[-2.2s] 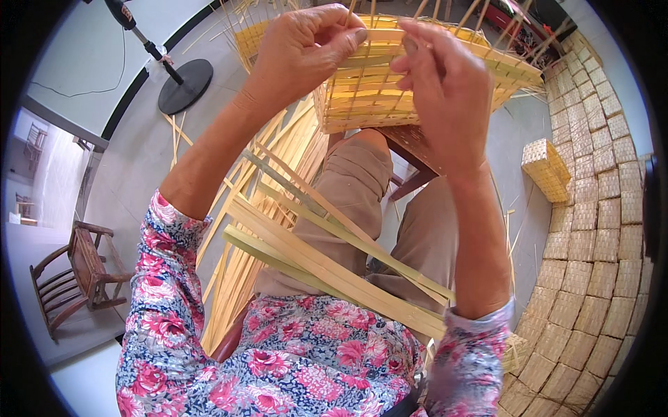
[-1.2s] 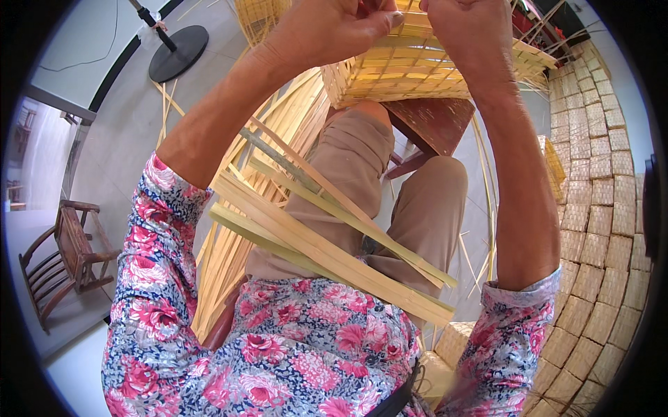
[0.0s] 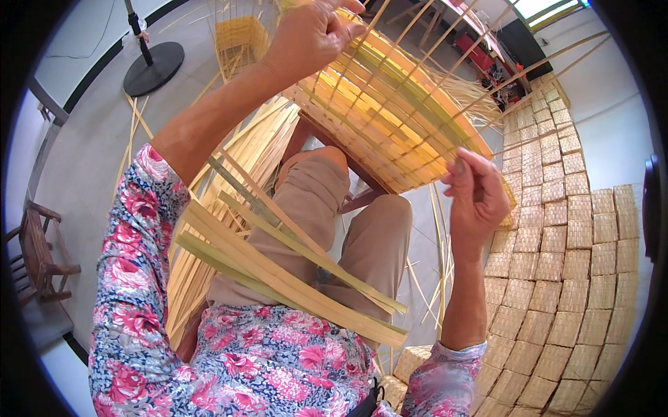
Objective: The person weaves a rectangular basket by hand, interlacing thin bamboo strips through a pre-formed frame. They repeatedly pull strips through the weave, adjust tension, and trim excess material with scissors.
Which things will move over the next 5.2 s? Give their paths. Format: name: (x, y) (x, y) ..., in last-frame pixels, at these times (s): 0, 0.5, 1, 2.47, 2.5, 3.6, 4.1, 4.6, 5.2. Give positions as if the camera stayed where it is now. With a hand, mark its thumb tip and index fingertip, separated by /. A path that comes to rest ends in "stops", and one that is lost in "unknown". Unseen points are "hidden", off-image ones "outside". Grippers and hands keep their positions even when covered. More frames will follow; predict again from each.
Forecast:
partly woven bamboo basket: (391, 109) (389, 117) (396, 127) (385, 117) stops
green bamboo strip: (311, 256) (311, 256) (311, 256) (361, 221) (363, 216) (337, 223) (331, 210) (328, 220) (398, 160)
grey-green bamboo strip: (261, 208) (261, 208) (261, 208) (261, 208) (261, 208) (252, 173) (316, 216) (337, 215) (359, 172)
narrow tan bamboo strip: (297, 231) (297, 231) (297, 231) (345, 212) (341, 209) (338, 213) (329, 203) (329, 205) (335, 166)
left hand: (360, 33)/(365, 15) (389, 48)/(388, 47) (404, 58)/(405, 54) (271, 155)/(281, 137) (268, 143)/(278, 124) (218, 154)/(238, 138) (387, 320)/(392, 311) (394, 330)/(397, 322) (398, 343)/(399, 339)
right hand: (466, 161)/(464, 146) (407, 43)/(404, 35) (428, 36)/(429, 48) (419, 294)/(417, 294) (420, 294)/(418, 294) (395, 287)/(395, 280) (412, 294)/(407, 290) (403, 301)/(395, 292) (408, 310)/(408, 302)

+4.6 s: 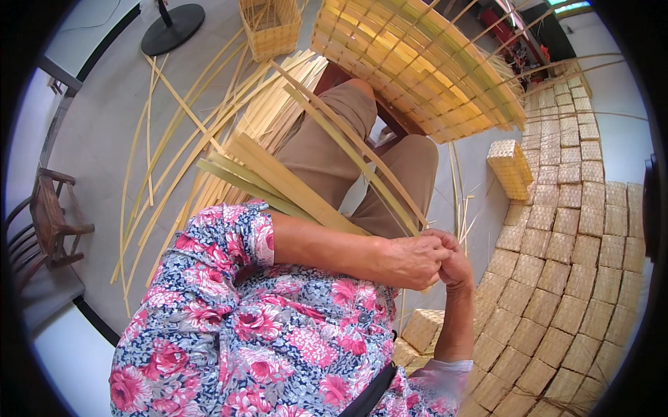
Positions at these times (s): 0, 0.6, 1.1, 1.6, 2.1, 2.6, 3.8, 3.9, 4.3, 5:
green bamboo strip: (357, 158) (428, 99) (513, 136) (417, 141) (383, 144) (507, 155) (417, 118) (418, 117) (601, 197) (586, 127)
grey-green bamboo strip: (363, 158) (390, 115) (412, 141) (369, 134) (380, 141) (484, 145) (409, 122) (409, 121) (581, 184) (567, 115)
narrow tan bamboo strip: (360, 141) (371, 98) (377, 106) (384, 112) (390, 116) (394, 120) (378, 178) stops
left hand: (417, 276)/(421, 268) (422, 289)/(424, 284) (415, 269)/(421, 265) (397, 173)/(403, 173) (393, 179)/(400, 165) (385, 125)/(394, 122) (417, 121)/(425, 125) (419, 115)/(426, 113) outside outside
right hand: (427, 248)/(419, 238) (434, 255)/(434, 246) (459, 253)/(456, 250) (427, 260)/(418, 253) (416, 260)/(404, 252) (464, 259)/(458, 252) (438, 242)/(429, 236) (447, 238)/(438, 233) (537, 188)/(537, 184) (525, 129)/(526, 122)

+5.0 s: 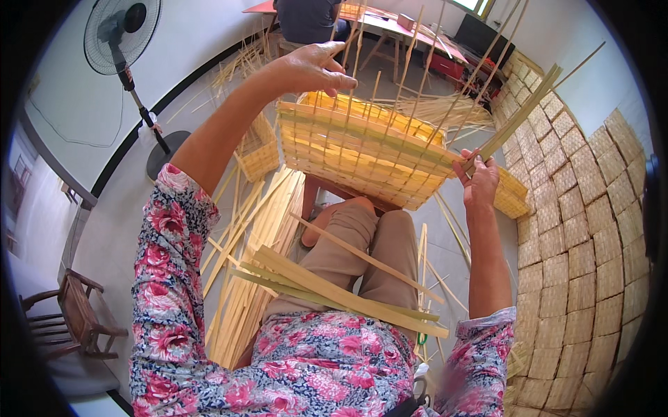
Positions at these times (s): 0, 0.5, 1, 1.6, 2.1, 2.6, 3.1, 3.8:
partly woven bamboo basket: (365, 151) (363, 153) (366, 154) (364, 154) (349, 149) (344, 148) (363, 149) (363, 149)
green bamboo strip: (517, 120) (518, 123) (515, 126) (570, 137) (387, 42) (372, 42) (368, 93) (385, 98)
grey-green bamboo strip: (512, 117) (515, 119) (512, 122) (568, 134) (384, 44) (369, 45) (367, 96) (384, 102)
left hand: (354, 78)/(344, 50) (380, 95)/(375, 83) (414, 126)/(432, 116) (434, 152)/(445, 150) (418, 153)/(442, 152) (415, 149)/(441, 147) (424, 130)/(443, 97) (339, 76)/(342, 73)
right hand: (477, 157)/(475, 150) (471, 162)/(470, 156) (471, 161)/(469, 155) (512, 172)/(512, 165) (489, 145)/(479, 137) (478, 136)/(468, 133) (471, 148)/(464, 143) (463, 140)/(457, 139)

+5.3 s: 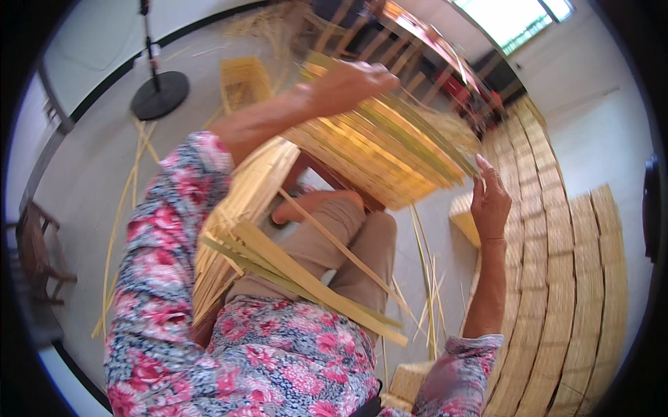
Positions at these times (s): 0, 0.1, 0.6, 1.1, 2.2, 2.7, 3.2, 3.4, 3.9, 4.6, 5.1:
partly woven bamboo basket: (374, 146) (374, 146) (374, 146) (374, 146) (374, 146) (374, 146) (370, 151) (368, 152) (354, 148) (365, 152) (366, 148)
green bamboo strip: (409, 113) (420, 120) (405, 111) (387, 102) (420, 131) (433, 136) (454, 156) (446, 155) (432, 150) stops
grey-green bamboo strip: (407, 116) (414, 121) (394, 110) (395, 109) (404, 120) (407, 123) (421, 135) (414, 135) hidden hidden hidden
left hand: (371, 87)/(390, 84) (362, 85)/(381, 79) (304, 50)/(311, 52) (313, 58)/(314, 59) (380, 94)/(381, 93) (405, 113)/(413, 102) (457, 124)/(455, 117) (460, 126)/(457, 122) (463, 127)/(456, 122) (476, 154)/(471, 150) (448, 115)/(438, 107)
right hand: (481, 180)/(480, 166) (493, 200)/(497, 186) (472, 176)/(472, 170) (480, 178)/(477, 175) (475, 174)/(473, 172) (471, 178)/(467, 176) (455, 167)/(457, 163) (452, 164)/(453, 161) (447, 168)/(447, 161) (446, 167)/(446, 158) (451, 166)/(455, 152)

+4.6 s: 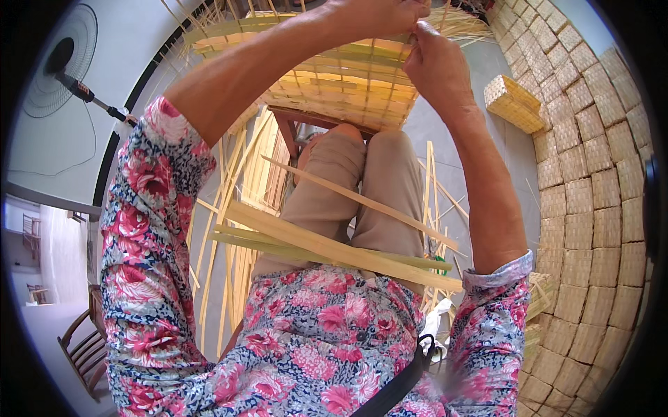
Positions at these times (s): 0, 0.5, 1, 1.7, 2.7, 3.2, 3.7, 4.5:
partly woven bamboo basket: (329, 78) (320, 73) (328, 77) (315, 76) (294, 72) (294, 73) (286, 76) (289, 72)
left hand: (430, 5)/(423, 5) outside outside (301, 5)/(302, 6) outside (272, 11)/(268, 10) outside (239, 7)/(239, 9)
right hand: (417, 45)/(414, 35) (410, 36)/(407, 19) (388, 32)/(387, 33) (389, 42)/(387, 42) (381, 40)/(382, 43) (382, 38)/(385, 42) (379, 33)/(384, 43) (390, 39)/(386, 43)

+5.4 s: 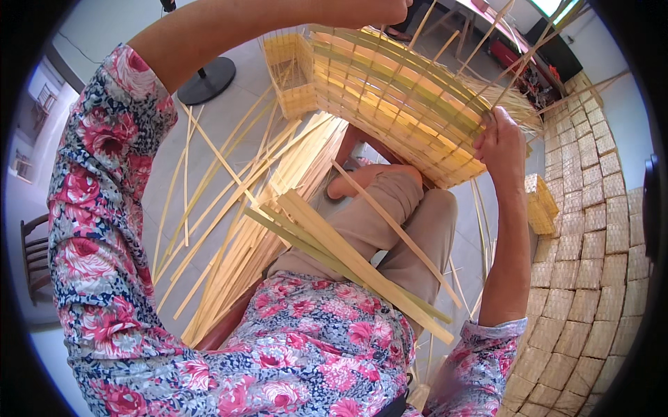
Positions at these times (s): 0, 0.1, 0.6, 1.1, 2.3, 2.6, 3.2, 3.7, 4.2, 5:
partly woven bamboo basket: (402, 106) (406, 107) (411, 108) (413, 106) (453, 181) stops
wide yellow bamboo strip: (363, 269) (363, 269) (363, 269) (363, 269) (363, 269) (367, 273) (370, 262) (383, 249) (397, 236) (427, 177)
left hand: (377, 13)/(375, 10) (393, 14)/(391, 11) (404, 24)/(418, 20) (395, 73)/(419, 48) (319, 178)/(334, 162) (304, 223)/(318, 210) (307, 213)/(319, 204) (311, 201)/(317, 198) (311, 185)/(307, 188) (337, 82)/(343, 85)
right hand: (490, 116)/(486, 122) (493, 120)/(490, 124) (497, 121)/(494, 128) (500, 125)/(497, 133) (469, 292)/(470, 287) (423, 327)/(434, 315) (434, 317)/(441, 312) (451, 303)/(454, 301) (473, 291)/(475, 287) (485, 288)/(480, 286)

